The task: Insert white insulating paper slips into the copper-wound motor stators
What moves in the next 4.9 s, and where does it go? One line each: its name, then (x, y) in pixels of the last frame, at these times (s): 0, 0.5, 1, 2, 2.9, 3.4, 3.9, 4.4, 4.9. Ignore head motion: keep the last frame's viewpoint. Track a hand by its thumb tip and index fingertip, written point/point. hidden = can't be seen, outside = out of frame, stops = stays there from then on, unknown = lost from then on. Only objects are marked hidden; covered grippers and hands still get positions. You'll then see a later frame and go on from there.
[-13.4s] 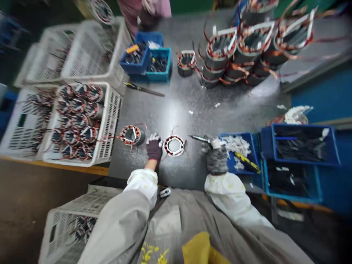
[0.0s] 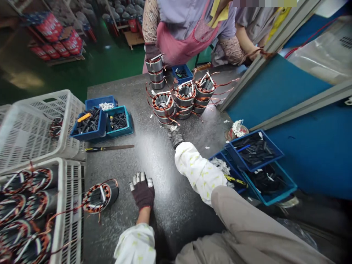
copper-wound motor stator: hidden hidden (195, 254) hidden outside (211, 224) (219, 237) outside outside
short black insulating sleeve: hidden hidden hidden hidden hidden hidden (253, 187) (201, 182) (189, 183)
left hand: (147, 180)/(142, 174) (138, 173)/(140, 165) (161, 213)/(147, 201) (165, 207)/(154, 201) (179, 201)/(177, 186) (175, 197)/(168, 186) (175, 197)/(171, 187) (172, 196)/(170, 189) (171, 196)/(169, 187)

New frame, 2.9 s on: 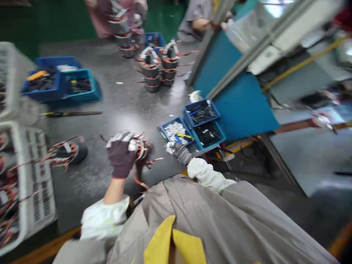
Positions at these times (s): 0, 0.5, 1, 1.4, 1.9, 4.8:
short black insulating sleeve: hidden hidden (193, 135) (155, 131) (146, 132) (142, 132)
left hand: (135, 142)/(136, 135) (131, 138)/(129, 134) (132, 140)/(131, 135) (131, 141)/(131, 138) (131, 141)/(131, 137) (131, 135)/(128, 133)
right hand: (171, 138)/(172, 137) (199, 132)/(203, 135) (195, 133)/(195, 134) (153, 131)/(158, 131) (145, 133)/(151, 131) (203, 139)/(205, 139)

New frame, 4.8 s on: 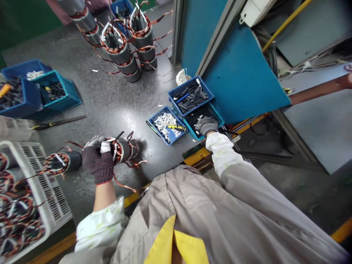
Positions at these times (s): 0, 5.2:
copper-wound motor stator: (118, 150) (96, 173)
left hand: (105, 143)/(104, 141) (106, 151)/(106, 151)
right hand: (196, 128)/(198, 127) (125, 142)/(128, 140)

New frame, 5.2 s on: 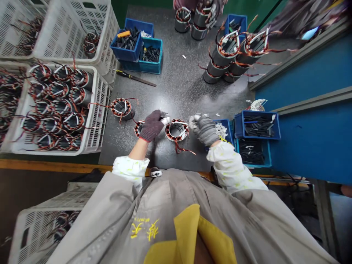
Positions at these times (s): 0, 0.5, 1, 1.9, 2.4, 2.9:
copper-wound motor stator: (177, 131) (177, 130) (179, 130) (176, 130) (173, 122) (157, 108)
left hand: (169, 119)/(168, 118) (169, 131)/(163, 129) (169, 127)/(168, 124) (173, 121)/(172, 118) (179, 130)/(176, 127) (167, 121)/(169, 117)

